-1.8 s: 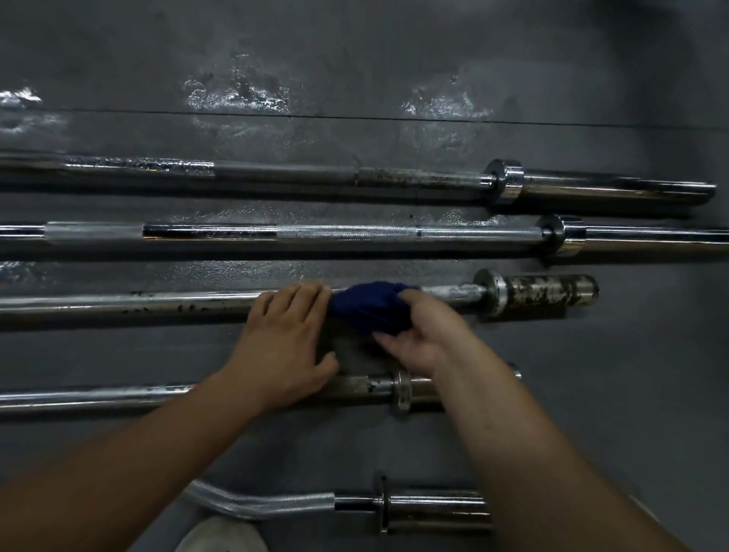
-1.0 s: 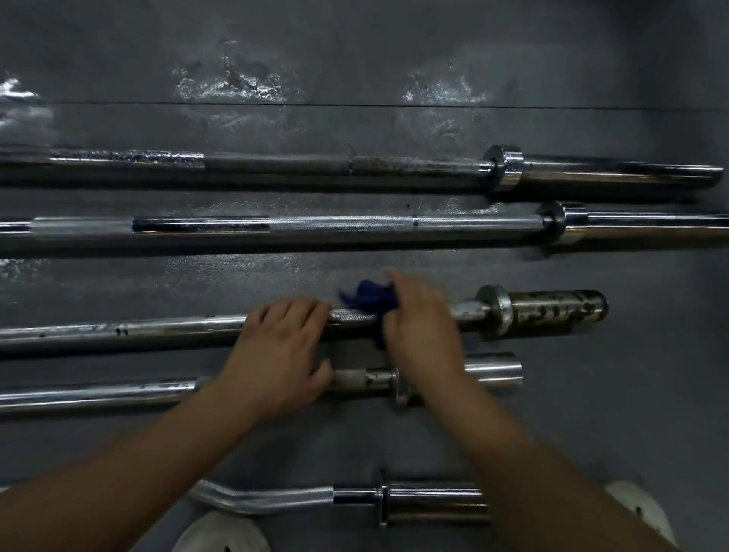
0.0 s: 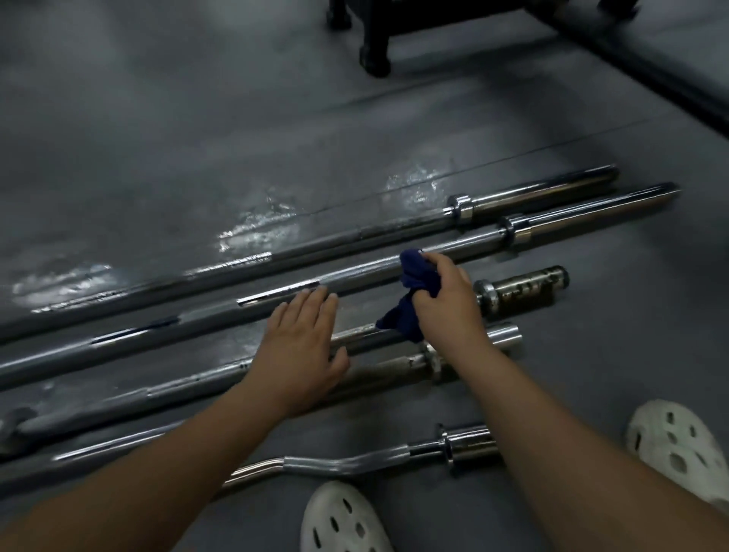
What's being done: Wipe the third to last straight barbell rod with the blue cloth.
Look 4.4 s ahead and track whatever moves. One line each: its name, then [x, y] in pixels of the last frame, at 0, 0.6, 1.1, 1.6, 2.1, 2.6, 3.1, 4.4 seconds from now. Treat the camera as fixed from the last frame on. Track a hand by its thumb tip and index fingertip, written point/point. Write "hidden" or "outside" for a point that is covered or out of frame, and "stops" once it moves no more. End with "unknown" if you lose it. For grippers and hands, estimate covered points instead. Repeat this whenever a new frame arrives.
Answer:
blue cloth: [412, 294] [358, 366] [344, 341] [300, 338] [349, 333] [290, 330] [336, 319] [279, 321]
short straight barbell with worn sleeves: [251, 366] [251, 366] [251, 366] [262, 366] [267, 364] [266, 345] [265, 348] [261, 328]
left hand: [346, 347]/[330, 297] [108, 512]/[139, 376] [218, 409]/[230, 358] [272, 367]/[275, 339] [254, 387]/[259, 355] [250, 372]/[253, 343] [250, 372]/[253, 344] [245, 373]/[247, 343]
right hand: [423, 291]/[420, 251] [378, 353]/[364, 293] [360, 332]/[342, 310] [319, 355]/[308, 341] [366, 342]/[356, 323] [310, 336]/[307, 328] [341, 325]/[345, 320] [298, 333]/[292, 314]

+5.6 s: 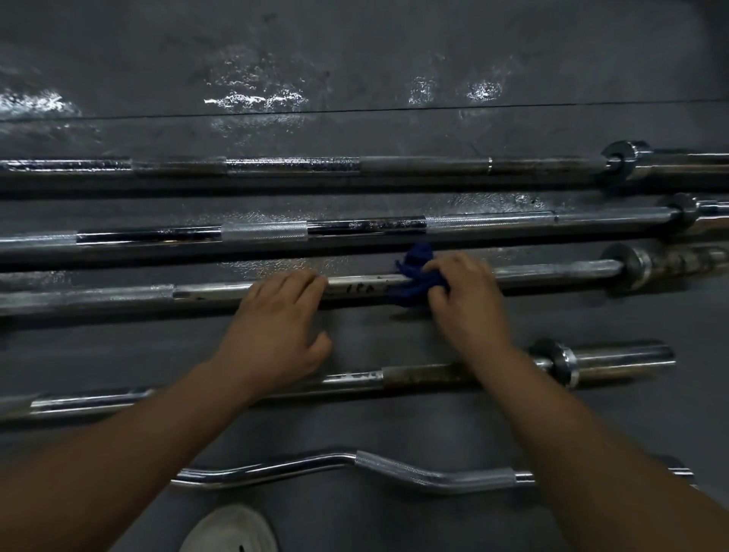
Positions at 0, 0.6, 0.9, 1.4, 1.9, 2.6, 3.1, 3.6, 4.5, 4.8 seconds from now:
blue cloth: [417, 279] [388, 310] [364, 316] [445, 285] [467, 274] [426, 275] [403, 273] [379, 304] [455, 303] [434, 315]
short straight barbell with worn sleeves: [337, 287] [338, 329] [337, 329] [338, 300] [339, 273] [338, 273] [338, 291] [336, 314] [337, 324] [341, 324]
left hand: [323, 335]/[316, 289] [331, 368]/[326, 325] [338, 370]/[332, 322] [321, 347]/[317, 298] [324, 337]/[317, 283] [321, 335]/[311, 277] [323, 342]/[314, 289] [316, 365]/[316, 312] [310, 374]/[310, 326] [311, 371]/[312, 324]
right hand: [442, 288]/[430, 270] [418, 328]/[409, 297] [390, 339]/[377, 310] [463, 283]/[456, 265] [473, 278]/[485, 258] [420, 284]/[433, 276] [416, 292]/[411, 268] [398, 317]/[395, 295] [461, 321]/[469, 298] [452, 322]/[452, 301]

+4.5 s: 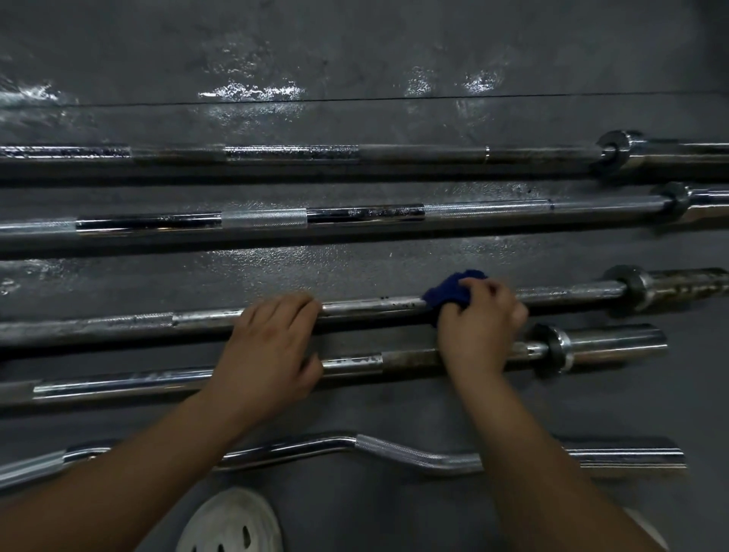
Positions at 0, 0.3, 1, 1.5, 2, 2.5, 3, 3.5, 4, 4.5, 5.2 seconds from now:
blue cloth: [452, 291] [431, 303] [479, 357] hidden [392, 454] [306, 321] [303, 319] [311, 315] [295, 302] [278, 277] [209, 305]
short straight barbell with worn sleeves: [337, 311] [340, 311] [325, 321] [325, 321] [325, 321] [325, 321] [344, 312] [346, 308] [347, 294] [344, 277] [348, 303]
left hand: [311, 360]/[310, 314] [312, 357]/[312, 312] [213, 435]/[223, 326] unknown
right hand: [459, 308]/[466, 286] [450, 309]/[450, 289] [492, 389]/[484, 346] unknown

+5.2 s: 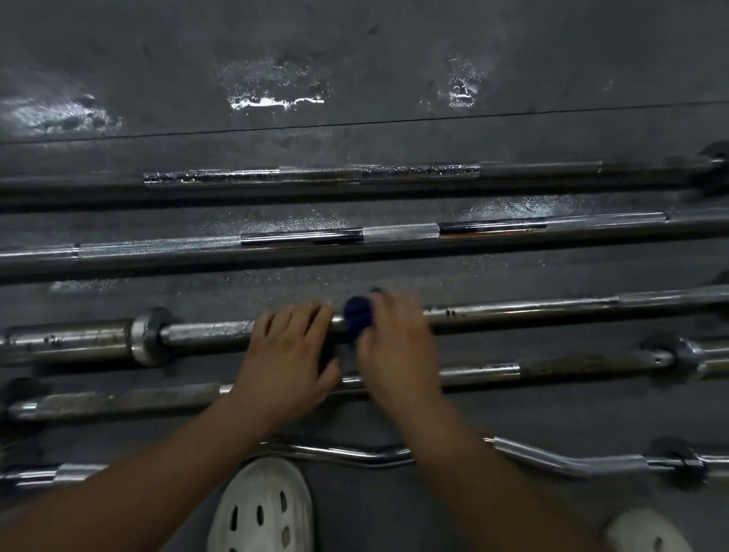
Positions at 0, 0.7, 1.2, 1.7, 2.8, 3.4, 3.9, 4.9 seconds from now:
blue cloth: [359, 315] [424, 302] [397, 305] [380, 296] [335, 345] [435, 308] [344, 290] [366, 322]
short straight barbell with worn sleeves: [481, 313] [480, 304] [476, 287] [478, 287] [476, 328] [478, 310] [473, 281] [477, 314]
left hand: [335, 366]/[323, 316] [328, 361]/[319, 303] [327, 341]/[314, 289] [330, 343]/[316, 289] [333, 383]/[324, 332] [321, 361]/[320, 313] [302, 351]/[297, 304] [328, 366]/[330, 319]
right hand: [378, 331]/[381, 300] [431, 321]/[424, 290] [416, 322]/[406, 293] [392, 304]/[393, 277] [355, 363]/[342, 330] [442, 312]/[440, 286] [356, 312]/[344, 278] [380, 344]/[377, 310]

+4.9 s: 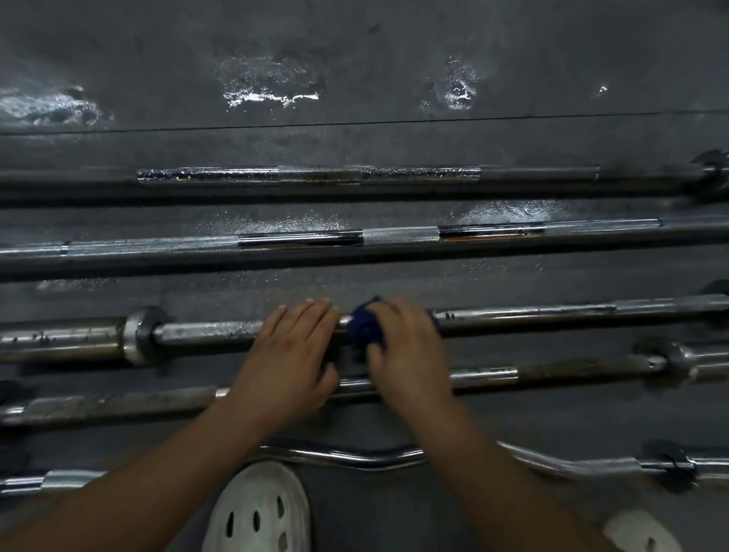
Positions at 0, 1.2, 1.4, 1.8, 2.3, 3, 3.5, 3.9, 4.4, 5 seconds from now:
blue cloth: [366, 324] [348, 344] [452, 337] [421, 304] [456, 298] [424, 315] [366, 333] [473, 294] [407, 308] [358, 276]
short straight barbell with worn sleeves: [476, 318] [477, 334] [479, 335] [479, 311] [474, 294] [479, 321] [478, 334] [472, 330] [477, 301] [477, 279]
left hand: [327, 369]/[329, 321] [312, 380]/[308, 333] [308, 379]/[306, 334] [312, 367]/[304, 317] [302, 369]/[299, 311] [307, 372]/[304, 319] [321, 378]/[318, 334] [307, 367]/[305, 318] [312, 360]/[311, 309] [312, 335]/[313, 285]
right hand: [380, 347]/[377, 312] [369, 371]/[357, 327] [458, 350]/[457, 322] [431, 299]/[434, 288] [466, 325]/[455, 287] [440, 321]/[437, 303] [382, 343]/[381, 320] [495, 312]/[485, 278] [439, 320]/[420, 292] [377, 297]/[376, 270]

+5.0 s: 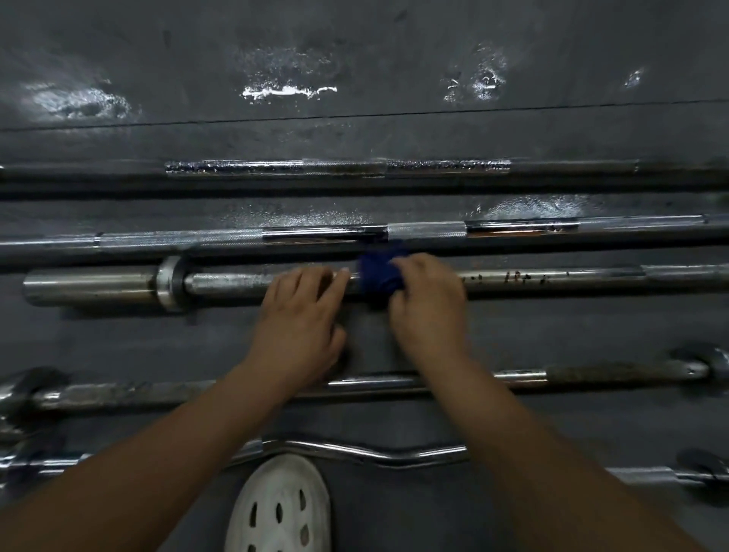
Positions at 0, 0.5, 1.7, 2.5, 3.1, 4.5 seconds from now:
blue cloth: [382, 272] [452, 306] [433, 289] [436, 359] outside [256, 286]
short straight barbell with worn sleeves: [506, 278] [506, 314] [505, 316] [514, 356] outside [453, 306]
left hand: [335, 331]/[336, 280] [330, 345]/[338, 317] [324, 330]/[326, 314] [297, 360]/[297, 328] outside [195, 347]/[198, 299]
right hand: [401, 294]/[399, 267] [474, 322]/[475, 296] [451, 293]/[435, 275] [454, 358]/[463, 332] outside [272, 306]/[273, 285]

